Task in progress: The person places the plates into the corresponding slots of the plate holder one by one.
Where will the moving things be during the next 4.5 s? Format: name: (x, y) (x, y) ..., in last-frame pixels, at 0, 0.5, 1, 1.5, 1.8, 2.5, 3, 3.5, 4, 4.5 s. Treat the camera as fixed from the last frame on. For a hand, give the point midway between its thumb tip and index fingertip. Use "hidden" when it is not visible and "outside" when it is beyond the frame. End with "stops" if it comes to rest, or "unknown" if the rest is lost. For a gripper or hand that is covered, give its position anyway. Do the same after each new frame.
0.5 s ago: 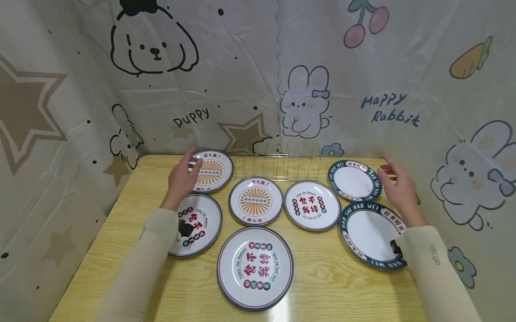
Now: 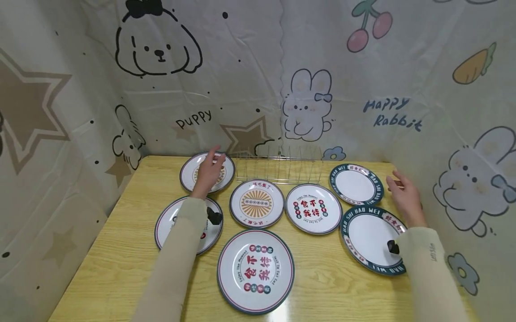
small teal-rimmed plate: (356, 184) (356, 184) (356, 184) (356, 184) (356, 184) (356, 183) (360, 182) (365, 179) (368, 169) (359, 156)
left hand: (223, 150) (235, 150) (239, 155) stops
right hand: (389, 172) (383, 181) (378, 187) (376, 189) (375, 188) (378, 185) (383, 184) (389, 180) (392, 169) (385, 154)

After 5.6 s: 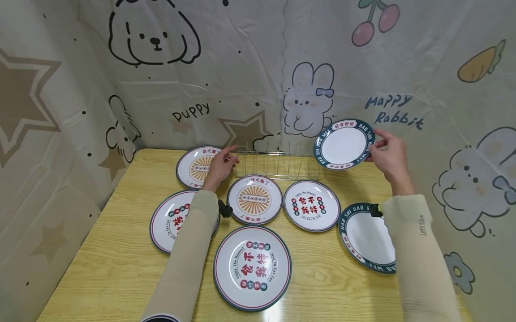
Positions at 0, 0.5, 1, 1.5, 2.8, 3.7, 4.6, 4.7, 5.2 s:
small teal-rimmed plate: (344, 144) (344, 144) (341, 147) (337, 143) (334, 143) (330, 143) (319, 151) stops
right hand: (369, 138) (368, 138) (364, 139) (359, 136) (356, 137) (345, 134) (329, 139) stops

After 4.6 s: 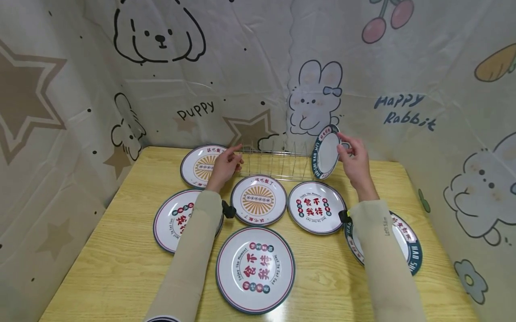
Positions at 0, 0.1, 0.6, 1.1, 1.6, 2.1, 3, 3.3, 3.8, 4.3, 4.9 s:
right hand: (336, 140) (335, 140) (334, 141) (333, 141) (333, 140) (333, 140) (339, 139) (348, 143) (362, 167) (401, 207) (412, 222)

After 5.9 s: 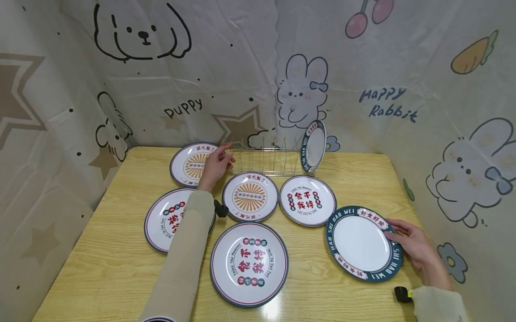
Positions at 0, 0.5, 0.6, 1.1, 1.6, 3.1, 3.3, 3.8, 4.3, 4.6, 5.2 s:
large teal-rimmed plate: (364, 243) (365, 243) (365, 242) (353, 218) (330, 200) (324, 203) (327, 200) (330, 174) (328, 152) (327, 147) (319, 145)
right hand: (381, 224) (381, 222) (382, 220) (372, 201) (353, 195) (350, 192) (354, 190) (355, 169) (346, 148) (341, 142) (328, 140)

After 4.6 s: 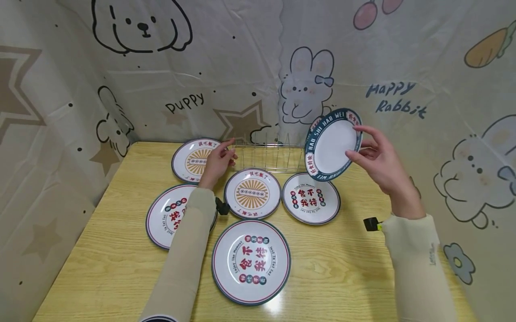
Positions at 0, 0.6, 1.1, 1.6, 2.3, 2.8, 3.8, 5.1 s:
large teal-rimmed plate: (333, 145) (323, 143) (320, 138) (314, 137) (310, 141) stops
right hand: (347, 140) (333, 137) (329, 131) (320, 130) (314, 133) (311, 134) (310, 132) (315, 133)

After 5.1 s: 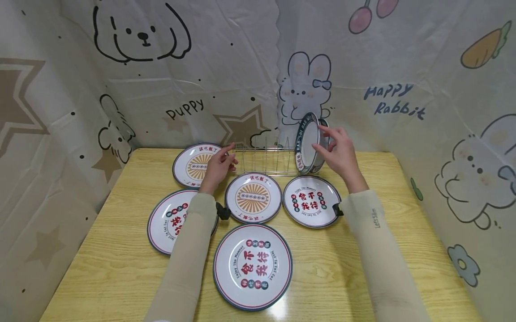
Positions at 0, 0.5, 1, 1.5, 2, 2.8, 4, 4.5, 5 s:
right hand: (314, 136) (315, 136) (318, 136) (342, 154) (339, 182) (331, 193) (332, 195) (334, 190) (332, 191)

